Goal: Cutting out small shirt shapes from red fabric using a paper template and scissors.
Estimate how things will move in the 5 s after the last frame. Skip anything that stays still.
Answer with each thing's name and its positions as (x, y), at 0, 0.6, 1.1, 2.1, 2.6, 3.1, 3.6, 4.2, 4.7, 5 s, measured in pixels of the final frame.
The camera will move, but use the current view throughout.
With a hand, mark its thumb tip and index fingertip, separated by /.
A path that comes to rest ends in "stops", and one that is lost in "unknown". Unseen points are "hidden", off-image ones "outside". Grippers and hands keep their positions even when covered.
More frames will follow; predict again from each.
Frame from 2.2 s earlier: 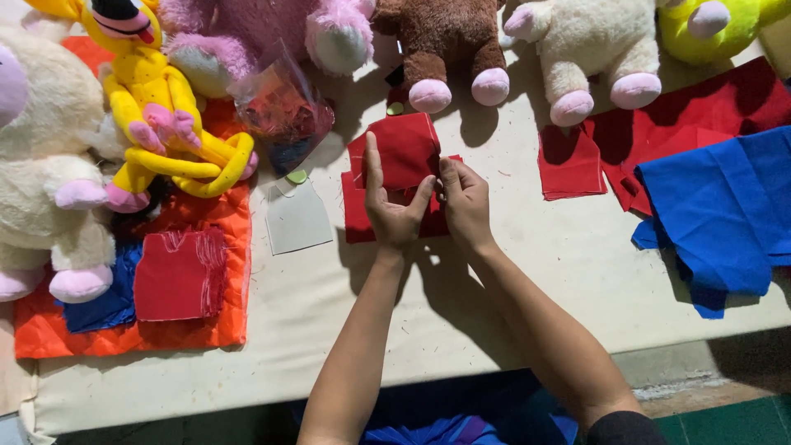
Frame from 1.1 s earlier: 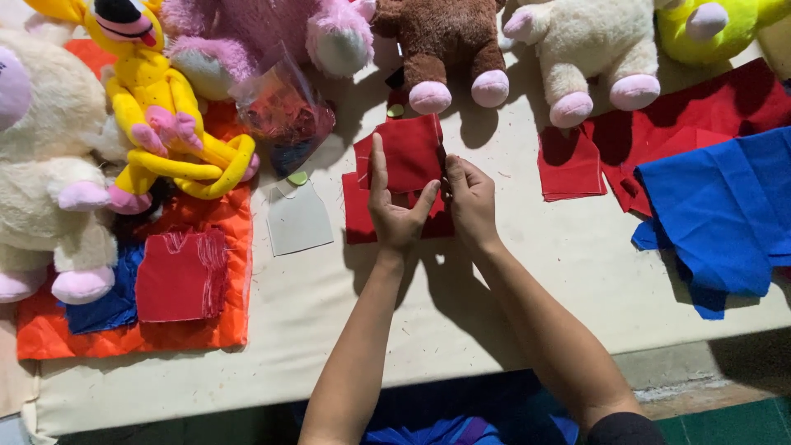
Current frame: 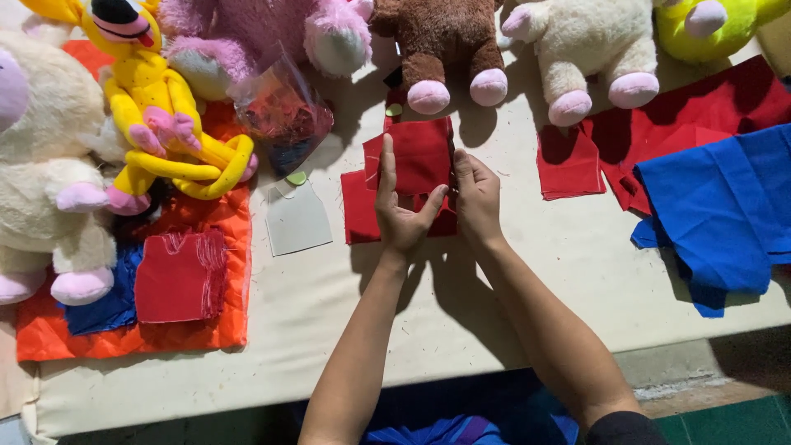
red fabric piece with chalk outline: (415, 155) (424, 158) (430, 160) (353, 160) (376, 171) (376, 184) (366, 175) (415, 187) (407, 174) (415, 181)
small black scissors: (454, 157) (460, 153) (464, 150) (488, 132) (422, 179) (438, 175) (446, 170) (451, 163) (445, 169) (458, 161)
left hand: (448, 187)/(386, 138) (456, 191)/(395, 137) (455, 193)/(399, 138) (338, 161)/(326, 137) (367, 169)/(357, 142) (366, 183)/(368, 146) (354, 177)/(350, 143) (412, 182)/(412, 154) (404, 165)/(401, 149) (408, 163)/(411, 162)
right hand: (460, 152)/(449, 177) (466, 145)/(453, 170) (472, 147)/(458, 171) (484, 135)/(470, 144) (431, 160)/(423, 198) (407, 198)/(410, 155) (421, 186)/(420, 181) (426, 180)/(428, 178) (424, 186)/(426, 183) (433, 176)/(435, 175)

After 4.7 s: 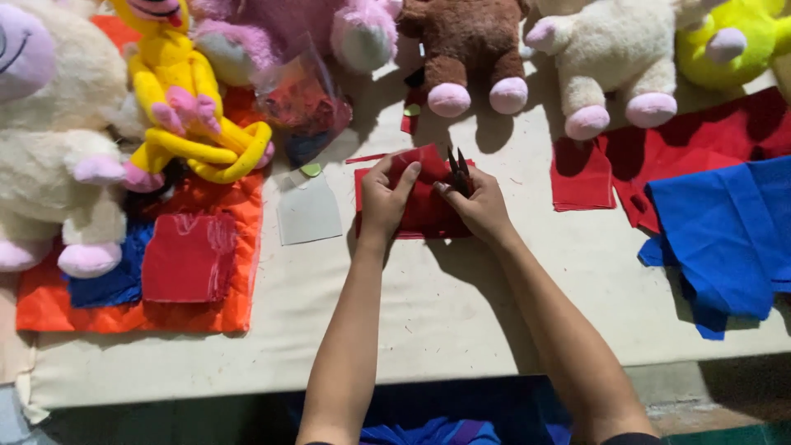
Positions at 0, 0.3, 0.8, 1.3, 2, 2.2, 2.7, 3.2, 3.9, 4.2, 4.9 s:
red fabric piece with chalk outline: (420, 173) (428, 181) (428, 170) (427, 171) (440, 187) (444, 219) (455, 166) (431, 156) (425, 149) stops
small black scissors: (459, 171) (471, 164) (478, 161) (486, 155) (475, 167) (470, 172) (509, 169) (462, 175) (442, 176) (538, 161) (599, 156)
left hand: (418, 164)/(416, 148) (423, 162)/(426, 161) (428, 165)/(406, 125) (420, 166)/(390, 122) (439, 180)/(417, 132) (451, 206)/(443, 147) (428, 169)/(425, 129) (423, 167)/(416, 140) (420, 168)/(406, 133) (417, 164)/(404, 135) (424, 168)/(413, 137)
right hand: (436, 187)/(439, 183) (446, 177)/(447, 176) (447, 172)/(448, 170) (477, 152)/(454, 162) (479, 151)/(466, 173) (448, 186)/(453, 186) (487, 164)/(494, 175) (481, 160)/(448, 173) (452, 181)/(443, 195) (528, 160)/(542, 151) (580, 176)/(605, 164)

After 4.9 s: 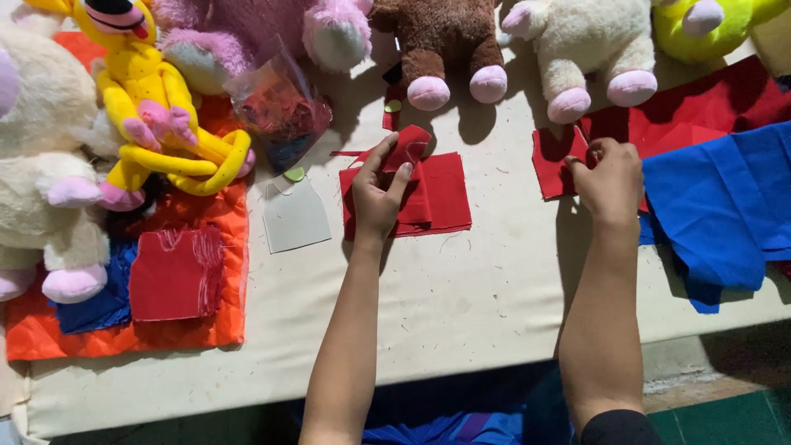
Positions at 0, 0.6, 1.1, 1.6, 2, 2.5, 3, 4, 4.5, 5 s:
small black scissors: (585, 141) (583, 145) (571, 150) (570, 142) (527, 150) (525, 157) (427, 168) (416, 172) stops
stack of red shirt cutouts: (561, 163) (557, 162) (532, 162) (528, 158) (526, 158) (528, 158) (534, 159) stops
left hand: (408, 165)/(394, 135) (407, 164)/(394, 134) (408, 164)/(394, 134) (408, 164)/(394, 133) (406, 165)/(394, 136) (405, 163)/(397, 136) (397, 157)/(389, 133) (394, 167)/(377, 133) (407, 173)/(390, 133) (408, 172)/(393, 133)
right hand: (567, 162)/(592, 148) (577, 171)/(583, 156) (552, 157)/(577, 129) (556, 146)/(568, 128) (523, 161)/(530, 138) (522, 170)/(536, 149) (424, 170)/(423, 164) (429, 180)/(417, 179) stops

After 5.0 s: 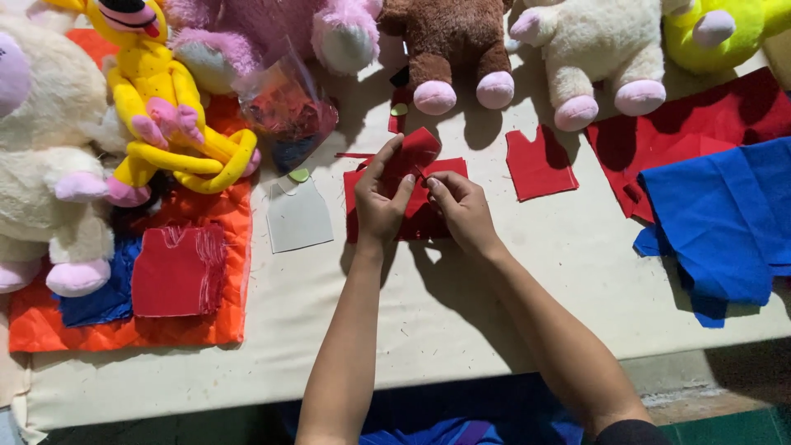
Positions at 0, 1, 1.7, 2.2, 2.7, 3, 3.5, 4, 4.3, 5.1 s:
red fabric piece with chalk outline: (415, 152) (413, 150) (412, 149) (408, 148) (409, 150) (408, 152) (399, 144) (402, 145) (405, 145) (408, 167)
small black scissors: (424, 177) (425, 180) (428, 182) (427, 180) (430, 179) (426, 180) (429, 176) (432, 175) (433, 175) (462, 161)
left hand: (413, 175)/(398, 136) (421, 179)/(393, 131) (423, 179)/(389, 125) (423, 181)/(383, 124) stops
right hand: (431, 181)/(422, 182) (432, 182)/(423, 184) (433, 180)/(425, 187) (432, 180)/(423, 185) (435, 179)/(424, 184) (431, 180)/(423, 186) (433, 180)/(423, 184) (437, 179)/(426, 184) (436, 175)/(425, 180) (466, 156)/(449, 170)

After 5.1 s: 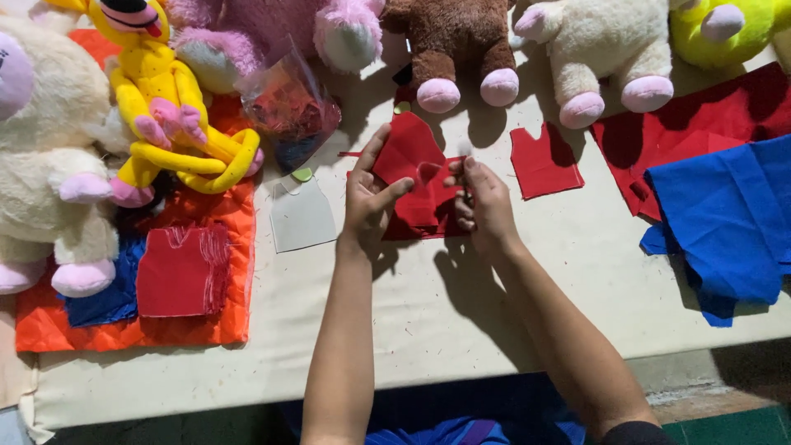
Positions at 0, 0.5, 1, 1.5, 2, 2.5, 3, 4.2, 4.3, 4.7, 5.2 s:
red fabric piece with chalk outline: (412, 167) (429, 191) (404, 163) (409, 163) (413, 162) (414, 163) (417, 164) (423, 168) (422, 168) (431, 176) (434, 181)
small black scissors: (466, 161) (474, 165) (456, 170) (432, 179) (431, 180) (431, 181) (431, 181) (432, 186) (432, 186) (429, 191) (428, 200)
left hand: (415, 182)/(383, 125) (432, 188)/(431, 152) (414, 172)/(395, 136) (420, 175)/(399, 134) (423, 177)/(403, 135) (424, 180)/(405, 135) (425, 183)/(407, 134) (432, 196)/(414, 140) (432, 196)/(413, 140) (431, 209)/(420, 151) (432, 224)/(430, 161)
right hand: (469, 155)/(452, 169) (440, 170)/(454, 176) (463, 154)/(458, 189) (436, 177)/(428, 200) (438, 179)/(433, 204) (438, 178)/(432, 202) (441, 176)/(432, 202) (437, 179)/(436, 207) (436, 180)/(435, 207) (433, 187)/(438, 211) (428, 194)/(438, 220)

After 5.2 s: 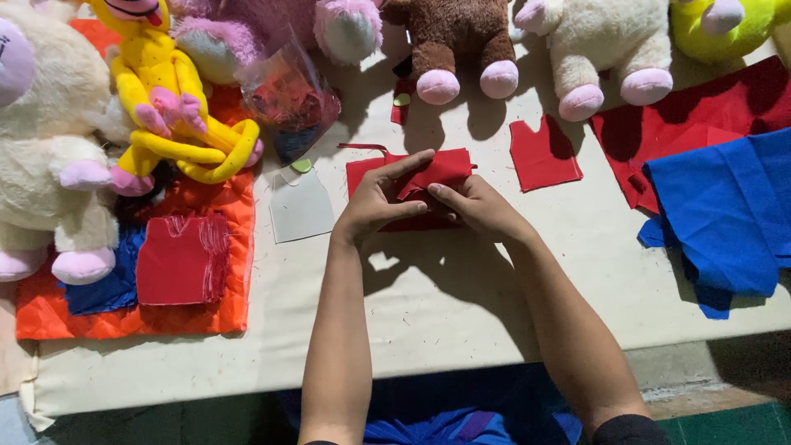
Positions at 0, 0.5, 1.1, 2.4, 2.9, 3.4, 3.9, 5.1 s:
red fabric piece with chalk outline: (433, 171) (433, 172) (434, 173) (438, 155) (422, 141) (422, 145) (427, 139) (437, 142)
small black scissors: (426, 190) (426, 196) (429, 202) (434, 189) (457, 172) (455, 168) (311, 53) (356, 171)
clear plastic bag of fabric scraps: (292, 100) (292, 100) (292, 100) (292, 100) (292, 100) (292, 100) (292, 100) (321, 133)
left hand: (430, 213)/(428, 151) (428, 218)/(431, 155) (425, 219)/(425, 152) (434, 214)/(422, 138) (428, 201)/(404, 121) (426, 177)/(408, 130) (405, 160)/(412, 164) (401, 163)/(397, 146)
right hand: (427, 184)/(436, 210) (423, 193)/(422, 202) (429, 197)/(436, 218) (440, 182)/(454, 213) (462, 159)/(462, 189) (434, 177)/(429, 169) (296, 55)/(288, 51) (363, 178)/(348, 173)

